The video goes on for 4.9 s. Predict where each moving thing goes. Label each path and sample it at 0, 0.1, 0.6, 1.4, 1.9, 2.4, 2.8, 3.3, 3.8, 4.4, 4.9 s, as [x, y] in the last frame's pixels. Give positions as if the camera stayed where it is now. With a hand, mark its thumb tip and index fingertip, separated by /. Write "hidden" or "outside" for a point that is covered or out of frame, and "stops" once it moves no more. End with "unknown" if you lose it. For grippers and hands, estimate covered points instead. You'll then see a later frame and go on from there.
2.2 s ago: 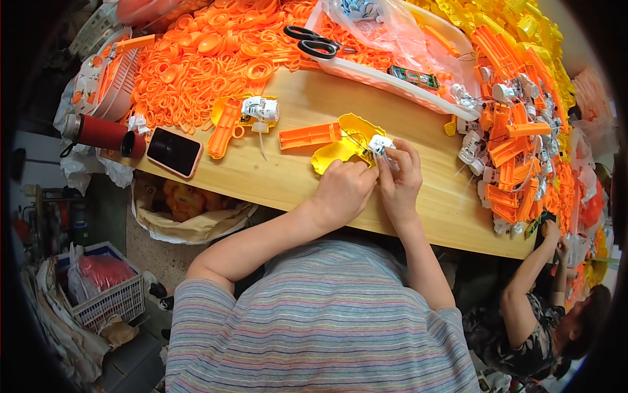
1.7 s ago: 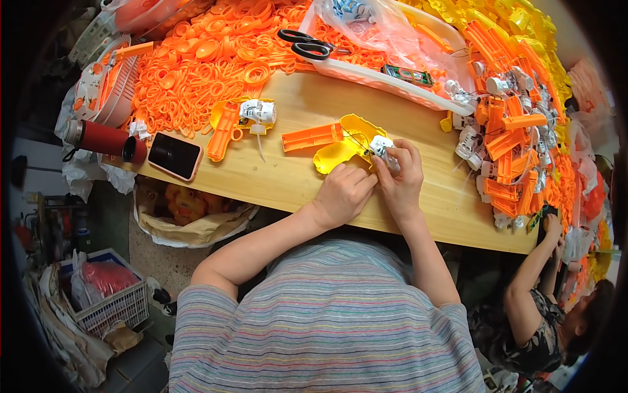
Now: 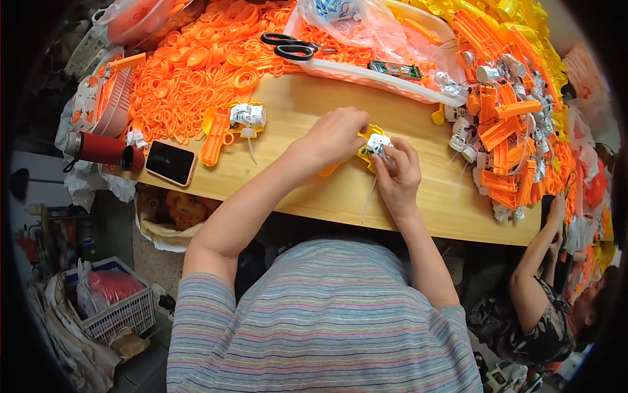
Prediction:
yellow toy gun shell half: [366, 145] [359, 138] [361, 137] [367, 136] [366, 136] [367, 134] [367, 135] [367, 136] [365, 146] [352, 128] [348, 127]
white motor pump unit with tube: [379, 146] [380, 146] [380, 145] [379, 146] [379, 145] [379, 145] [379, 144] [379, 146] [381, 144] [377, 134] [375, 134]
orange battery compartment: [329, 170] [323, 158] [339, 139] [360, 138] [358, 138] [359, 135] [362, 138] [363, 138] [356, 135] [344, 130] [344, 130]
left hand: [362, 140]/[357, 129] [351, 144]/[345, 119] [344, 142]/[340, 121] [355, 144]/[361, 123] [353, 143]/[358, 119] [353, 144]/[359, 123] [347, 144]/[354, 123] [347, 146]/[355, 125] [351, 147]/[370, 132] [359, 95]/[364, 75] [359, 57]/[360, 53]

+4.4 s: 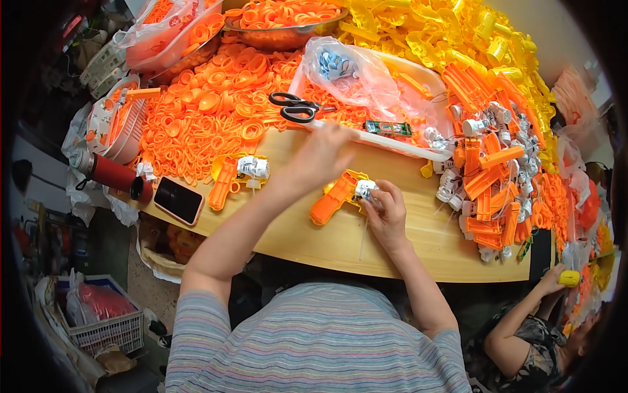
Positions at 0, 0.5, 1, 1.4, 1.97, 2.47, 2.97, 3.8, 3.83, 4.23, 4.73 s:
black-handled scissors: [301, 107] [301, 107] [301, 107] [301, 107] [301, 107] [301, 107] [307, 108] [307, 274] [308, 275] [315, 277] [292, 229]
orange ring trigger: hidden hidden [349, 143] [348, 192] [353, 201] [354, 204] [347, 200] stops
left hand: [352, 155]/[357, 136] [354, 113]/[355, 109] [355, 147]/[350, 136] [346, 195]/[344, 191] [347, 212]/[347, 209] [349, 215]/[347, 210] [301, 102]/[297, 95] [299, 286]/[299, 269] [302, 288]/[301, 272] [309, 289]/[308, 281] [286, 251]/[287, 222]
right hand: [364, 202]/[373, 193] [363, 203]/[372, 193] [364, 201]/[373, 192] [365, 198]/[373, 190] [363, 200]/[372, 191] [363, 200]/[373, 191] [370, 191]/[369, 178] [356, 248]/[360, 250] [356, 248]/[360, 250] [354, 250]/[360, 252] [352, 260]/[356, 262]

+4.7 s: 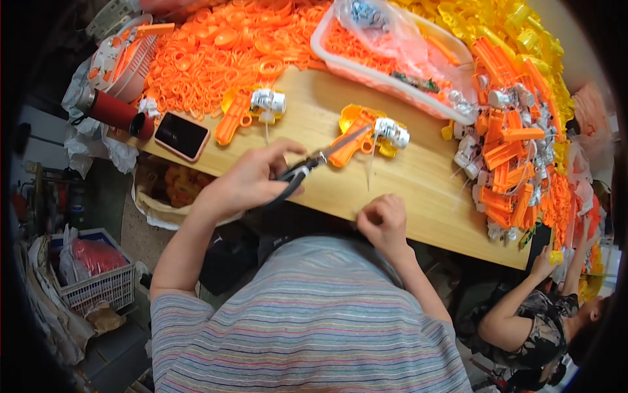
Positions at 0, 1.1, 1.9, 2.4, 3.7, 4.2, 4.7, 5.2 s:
black-handled scissors: [306, 167] [313, 44] stops
translucent round bottle cap: hidden hidden [431, 101] [397, 162] [396, 164] [396, 163] [380, 165] [375, 179]
left hand: [297, 191]/[301, 160] [352, 78]/[359, 72] [373, 163]/[376, 156] [385, 161]/[383, 156] [385, 164]/[385, 159] [387, 163]/[384, 160] [375, 182]/[388, 158] [370, 183]/[380, 166]
right hand: [363, 213]/[368, 215] [437, 79]/[442, 77] [430, 103]/[432, 102] [407, 169]/[404, 166] [403, 173]/[401, 169] [400, 173]/[399, 168] [386, 177]/[387, 169] [378, 182]/[375, 176]

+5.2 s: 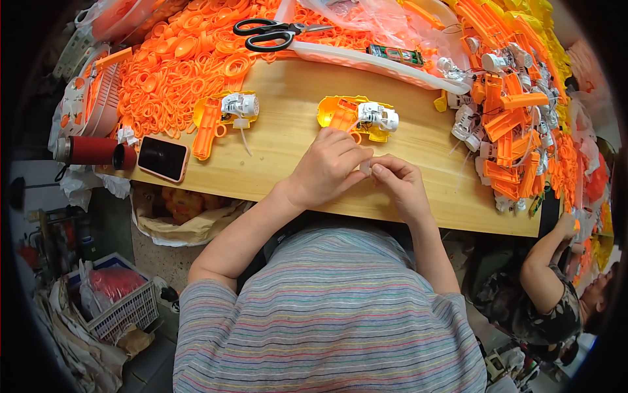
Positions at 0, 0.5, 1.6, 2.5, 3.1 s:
white motor pump unit with tube: [378, 116] [378, 116] [369, 115] [375, 113] [363, 110]
orange battery compartment: [341, 120] [341, 120] [341, 120] [338, 129] [336, 135]
translucent round bottle cap: [367, 167] hidden [368, 140] [374, 132] [368, 131]
left hand: [362, 172]/[370, 154] [368, 176]/[375, 156] [361, 145]/[370, 130] [362, 132]/[375, 126] [339, 131]/[346, 110]
right hand: [371, 169]/[367, 163] [373, 162]/[375, 167] [392, 136]/[377, 108] [381, 129]/[367, 105] [384, 130]/[365, 105]

